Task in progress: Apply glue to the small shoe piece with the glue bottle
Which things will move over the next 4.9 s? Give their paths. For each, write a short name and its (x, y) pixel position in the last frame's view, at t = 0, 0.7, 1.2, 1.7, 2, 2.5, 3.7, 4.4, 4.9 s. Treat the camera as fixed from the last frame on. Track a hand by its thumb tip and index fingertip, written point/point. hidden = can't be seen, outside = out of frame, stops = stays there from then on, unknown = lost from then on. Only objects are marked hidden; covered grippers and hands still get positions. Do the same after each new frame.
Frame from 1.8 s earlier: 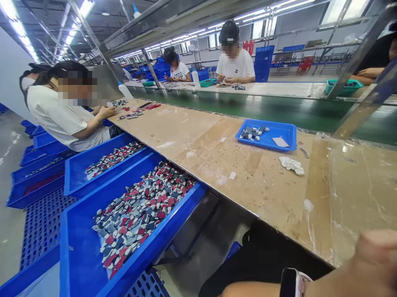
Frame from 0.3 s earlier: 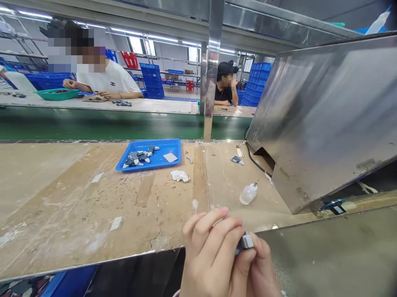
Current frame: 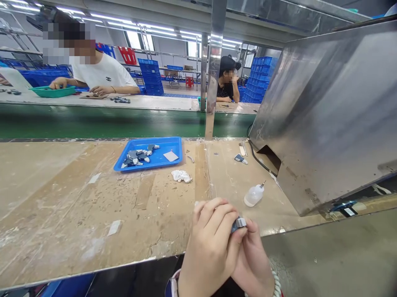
small grey, white and red shoe piece: (239, 224) (226, 203) (228, 203) stops
left hand: (238, 224)/(243, 219) (226, 202)/(230, 199) (228, 204)/(231, 199) (228, 205)/(232, 199) (228, 204)/(233, 198) (229, 205)/(233, 199) stops
right hand: (246, 219)/(235, 217) (230, 197)/(221, 199) (232, 199)/(227, 199) (233, 200)/(228, 199) stops

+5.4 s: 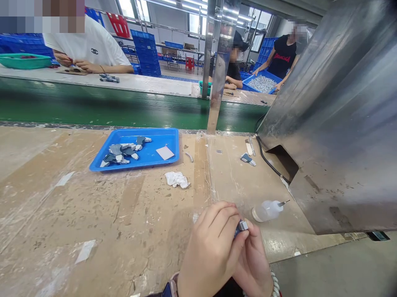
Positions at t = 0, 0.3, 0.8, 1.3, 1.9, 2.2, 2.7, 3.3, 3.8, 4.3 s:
small grey, white and red shoe piece: (241, 227) (241, 228) (242, 232) (243, 234) stops
left hand: (243, 230)/(246, 223) (241, 231)/(247, 223) (241, 233)/(249, 226) (243, 235)/(251, 229) stops
right hand: (249, 221)/(240, 217) (248, 221)/(239, 214) (246, 227)/(238, 216) (246, 228)/(239, 221) (248, 230)/(243, 224) (247, 230)/(241, 224) (247, 231)/(240, 221) (249, 230)/(239, 214) (248, 230)/(244, 217) (250, 230)/(243, 217)

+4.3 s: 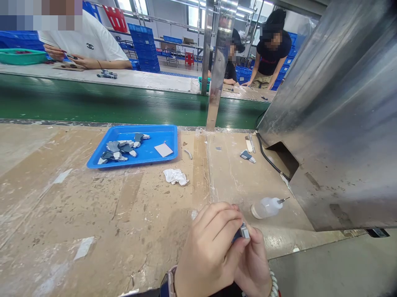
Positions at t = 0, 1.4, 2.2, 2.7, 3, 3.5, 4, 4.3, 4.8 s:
small grey, white and red shoe piece: (243, 233) (236, 220) (238, 224) (240, 227) (240, 223) (242, 226) (235, 227) (237, 230) (226, 218)
left hand: (242, 234)/(249, 228) (238, 221)/(241, 218) (240, 225)/(242, 218) (242, 228)/(244, 220) (242, 225)/(242, 218) (246, 228)/(244, 220) (246, 227)/(242, 221) (255, 248)/(245, 217) (232, 225)/(231, 216)
right hand: (248, 227)/(242, 215) (243, 213)/(231, 207) (245, 218)/(234, 207) (247, 221)/(240, 214) (245, 213)/(235, 208) (245, 214)/(236, 208) (244, 215)/(231, 209) (240, 213)/(226, 220) (236, 205)/(221, 218)

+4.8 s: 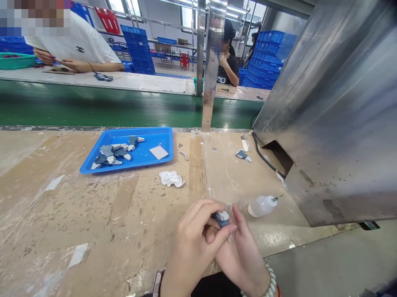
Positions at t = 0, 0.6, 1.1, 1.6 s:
small grey, white and red shoe piece: (221, 219) (224, 234) (247, 262) (254, 280)
left hand: (228, 225)/(226, 216) (219, 223)/(217, 219) (235, 267)/(234, 244) (247, 275)/(250, 275)
right hand: (231, 205)/(216, 219) (209, 238)/(224, 209) (238, 262)/(242, 244) (251, 274)/(247, 254)

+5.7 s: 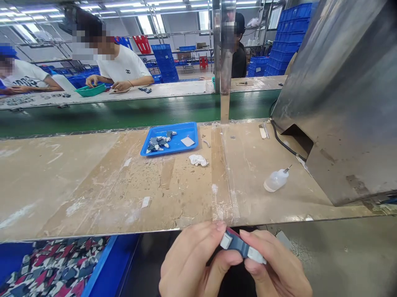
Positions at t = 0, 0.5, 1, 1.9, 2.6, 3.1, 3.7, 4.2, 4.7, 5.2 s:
small grey, white and red shoe piece: (240, 245) (240, 242) (238, 225) (218, 203) (222, 199) (224, 198) (225, 200) stops
translucent glue bottle with needle tip: (276, 181) (276, 181) (276, 181) (276, 181) (276, 181) (281, 193) (289, 185) (269, 197) (261, 197) (258, 194)
left hand: (233, 249)/(227, 234) (231, 243)/(229, 235) (225, 229)/(228, 218) (217, 198)/(218, 195) (218, 205)/(222, 203) (218, 208)/(225, 203) (219, 208)/(228, 206) (217, 210)/(227, 207) (219, 210)/(228, 208) (220, 211)/(227, 208)
right hand: (248, 261)/(241, 238) (245, 254)/(238, 238) (242, 234)/(237, 218) (280, 203)/(294, 197) (263, 186)/(278, 181) (279, 196)/(279, 186) (294, 186)/(289, 186) (268, 198)/(268, 200) (260, 202)/(259, 199) (262, 199)/(257, 198)

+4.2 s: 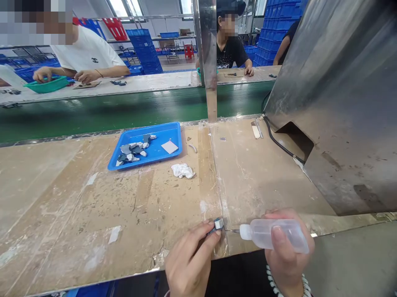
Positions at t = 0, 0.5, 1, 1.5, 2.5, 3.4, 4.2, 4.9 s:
small grey, white and red shoe piece: (217, 225) (218, 226) (218, 226) (217, 225) (230, 238) (226, 228) stops
translucent glue bottle with needle tip: (274, 234) (262, 233) (259, 230) (260, 228) (283, 227) (289, 223) (285, 225) (285, 226)
left hand: (208, 237)/(220, 236) (210, 238)/(221, 236) (212, 238)/(220, 238) (211, 237)/(221, 236) (227, 245)/(231, 236) (219, 233)/(225, 238) (218, 232)/(225, 237) (218, 232)/(223, 240)
right hand: (271, 227)/(269, 224) (261, 233)/(258, 223) (264, 231)/(256, 221) (265, 226)/(259, 219) (278, 213)/(269, 208) (270, 208)/(266, 216) (260, 212)/(263, 220) (262, 212)/(263, 220)

